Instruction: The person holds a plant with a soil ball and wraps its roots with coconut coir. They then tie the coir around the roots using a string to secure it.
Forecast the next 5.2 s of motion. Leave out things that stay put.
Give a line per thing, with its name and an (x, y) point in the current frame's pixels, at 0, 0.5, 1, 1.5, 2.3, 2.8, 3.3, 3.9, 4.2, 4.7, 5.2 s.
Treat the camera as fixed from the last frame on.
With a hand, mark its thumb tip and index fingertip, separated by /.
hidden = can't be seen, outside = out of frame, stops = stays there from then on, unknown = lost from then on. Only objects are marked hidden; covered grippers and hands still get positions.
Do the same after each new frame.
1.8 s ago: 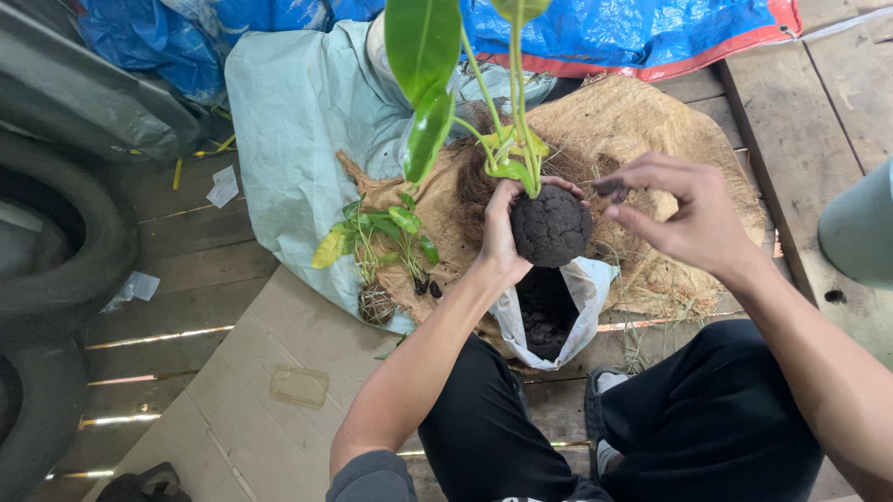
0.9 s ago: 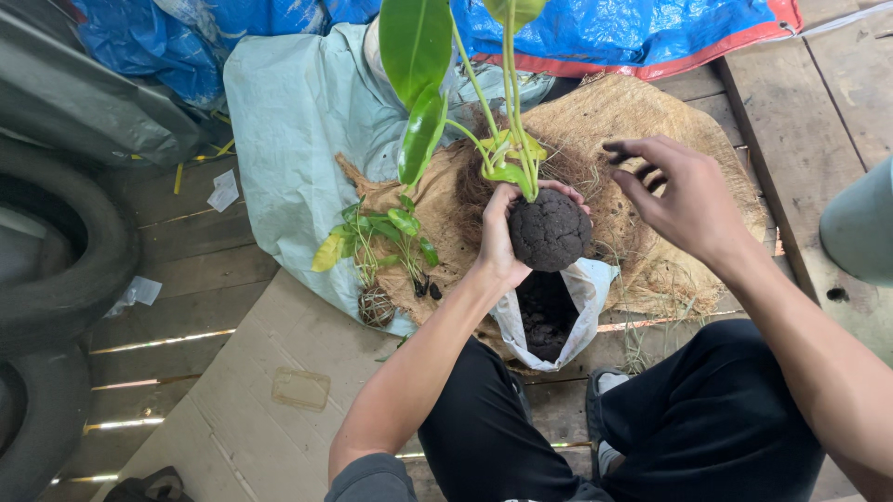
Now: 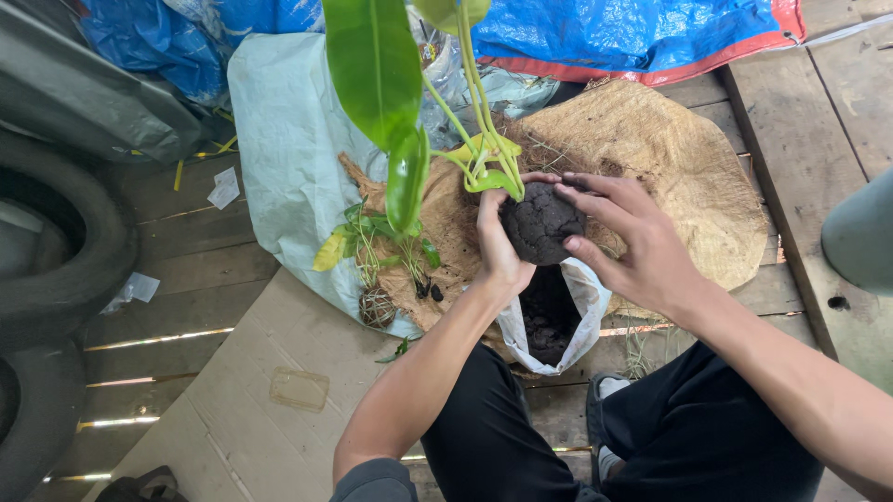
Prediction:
leafy plant with soil ball: (541, 219) (541, 222) (547, 225) (553, 230) (568, 233) (564, 234) (573, 212) (561, 219) (579, 217) stops
left hand: (502, 185)/(545, 179) (501, 184)/(544, 182) (511, 186)/(552, 183) (524, 185)/(564, 188) (519, 193)/(537, 173) (525, 196)/(544, 180) (523, 193)/(547, 172) (530, 188)/(562, 179) (526, 180)/(578, 177) (542, 188)/(582, 184) (521, 179)/(587, 180)
right hand: (566, 248)/(563, 191) (567, 250)/(560, 193) (562, 263)/(559, 193) (563, 261)/(554, 206) (577, 186)/(550, 178) (577, 192)/(566, 191) (603, 166)/(575, 165) (539, 256)/(553, 182) (561, 249)/(566, 182) (566, 246)/(568, 186) (565, 240)/(564, 194)

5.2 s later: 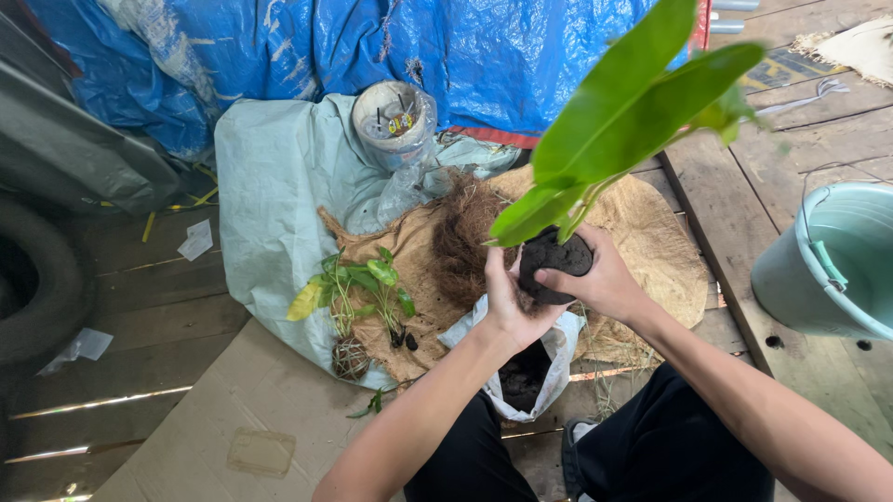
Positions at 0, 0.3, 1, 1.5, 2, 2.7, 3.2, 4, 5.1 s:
leafy plant with soil ball: (554, 261) (561, 259) (545, 261) (545, 265) (552, 270) (544, 263) (555, 263) (536, 257) (549, 268)
left hand: (498, 229)/(554, 231) (510, 231)/(564, 237) (502, 239)/(525, 219) (497, 227)/(536, 216) (504, 241)/(532, 222) (505, 234)/(539, 221) (509, 234)/(543, 223) (500, 228)/(534, 222) (516, 225)/(547, 222)
right hand: (539, 280)/(536, 242) (547, 280)/(543, 239) (523, 273)/(526, 231) (532, 273)/(530, 234) (538, 280)/(532, 250) (523, 275)/(529, 229) (537, 274)/(544, 244) (540, 259)/(537, 222) (533, 274)/(534, 228)

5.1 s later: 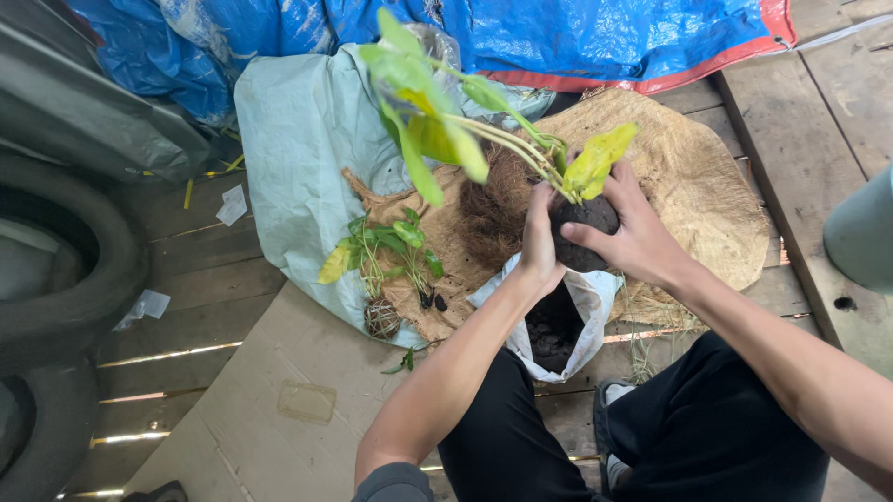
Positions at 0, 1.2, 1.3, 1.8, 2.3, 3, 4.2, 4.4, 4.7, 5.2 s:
leafy plant with soil ball: (583, 227) (599, 209) (603, 206) (587, 229) (579, 225) (556, 210) (530, 213) stops
left hand: (546, 179)/(583, 174) (551, 177)/(576, 155) (556, 176)/(575, 153) (542, 172)/(581, 172) (539, 179)/(581, 183) (516, 177)/(560, 166) (486, 182)/(534, 174) stops
right hand: (565, 236)/(566, 182) (590, 211)/(588, 182) (595, 207)/(592, 179) (574, 253)/(574, 194) (564, 240)/(578, 163) (567, 226)/(567, 172) (583, 218)/(586, 222) (595, 204)/(593, 208) (620, 188)/(614, 162) (661, 179)/(664, 161)

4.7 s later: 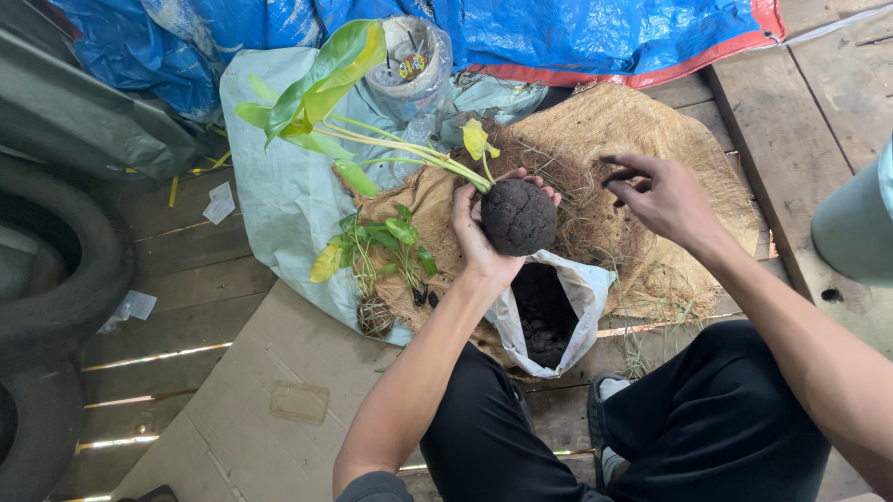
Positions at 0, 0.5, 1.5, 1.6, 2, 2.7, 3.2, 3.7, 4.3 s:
leafy plant with soil ball: (518, 213) (516, 215) (555, 212) (563, 210) (574, 217) (517, 238) (492, 241) (509, 244) (520, 224)
left hand: (472, 181)/(521, 172) (474, 183)/(520, 176) (518, 183)/(534, 158) (527, 183)/(537, 155) (531, 187)/(533, 151) (474, 202)/(504, 186) (462, 208)/(494, 192) (462, 202)/(500, 195) (471, 201)/(507, 189)
right hand: (611, 186)/(604, 161) (651, 177)/(654, 159) (576, 167)/(548, 182) (584, 166)/(557, 180) (598, 166)/(570, 176) (532, 195)/(510, 207) (495, 221)/(492, 200) (513, 198)/(508, 221) (528, 166)/(502, 187)

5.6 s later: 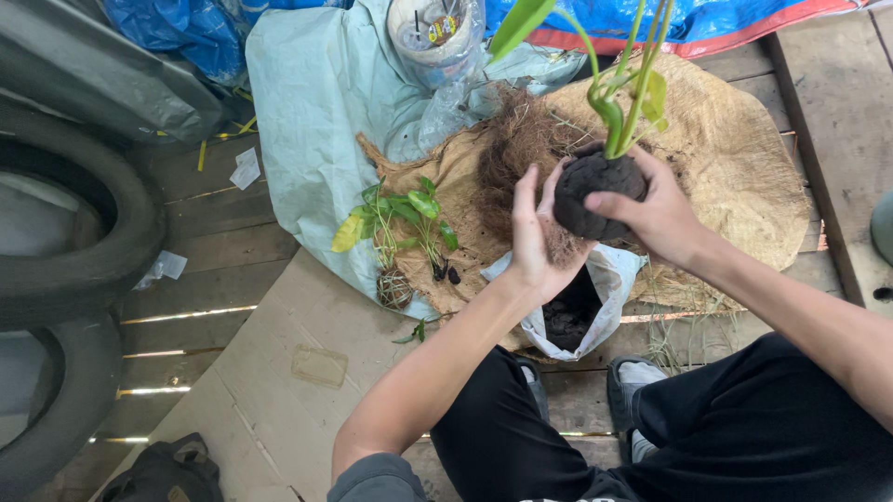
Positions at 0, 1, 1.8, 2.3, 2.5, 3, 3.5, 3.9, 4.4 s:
leafy plant with soil ball: (600, 188) (590, 207) (568, 217) (527, 217) (505, 217) (477, 222) (465, 221) (469, 215) (470, 215)
white bag of soil: (572, 300) (572, 300) (572, 300) (572, 300) (572, 300) (567, 312) (566, 315) (568, 315) (561, 318)
left hand: (532, 169)/(582, 158) (552, 180)/(556, 133) (528, 168)/(568, 155) (492, 187)/(535, 184) (471, 187)/(510, 182) (428, 198)/(471, 187) (408, 205)/(453, 186) (410, 202)/(458, 182) (410, 197)/(459, 180)
right hand: (588, 204)/(584, 160) (567, 226)/(558, 172) (551, 248)/(546, 190) (576, 190)/(565, 168) (576, 261)/(574, 222) (570, 306)/(564, 301) (544, 303)/(553, 295) (515, 259)/(519, 238) (565, 176)/(554, 176)

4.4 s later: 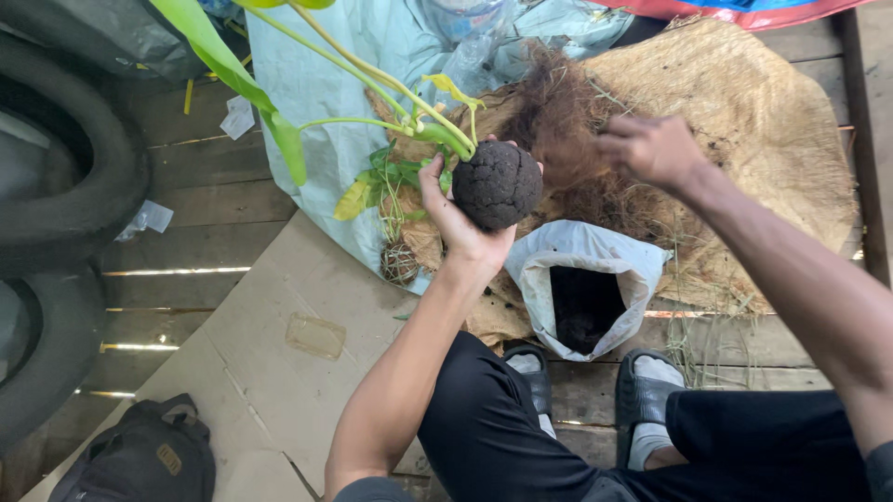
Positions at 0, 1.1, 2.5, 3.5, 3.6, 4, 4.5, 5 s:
leafy plant with soil ball: (497, 181) (514, 186) (536, 171) (604, 119) (613, 101) (604, 78) (634, 77) (638, 96)
brown coconut coir: (575, 137) (593, 120) (619, 138) (606, 252) (579, 315) (610, 410) (635, 300) (652, 197)
left hand: (433, 157)/(488, 141) (460, 157)/(515, 146) (490, 139)/(541, 135) (598, 145)/(606, 90) (612, 131)/(624, 79) (652, 129)/(583, 40) (675, 115)/(603, 35) (493, 110)/(503, 100)
right hand: (603, 142)/(591, 142) (616, 153)/(604, 108) (660, 60)/(648, 73) (681, 64)/(630, 65) (662, 71)/(611, 68) (685, 67)/(610, 68) (684, 58)/(617, 59) (687, 70)/(622, 74)

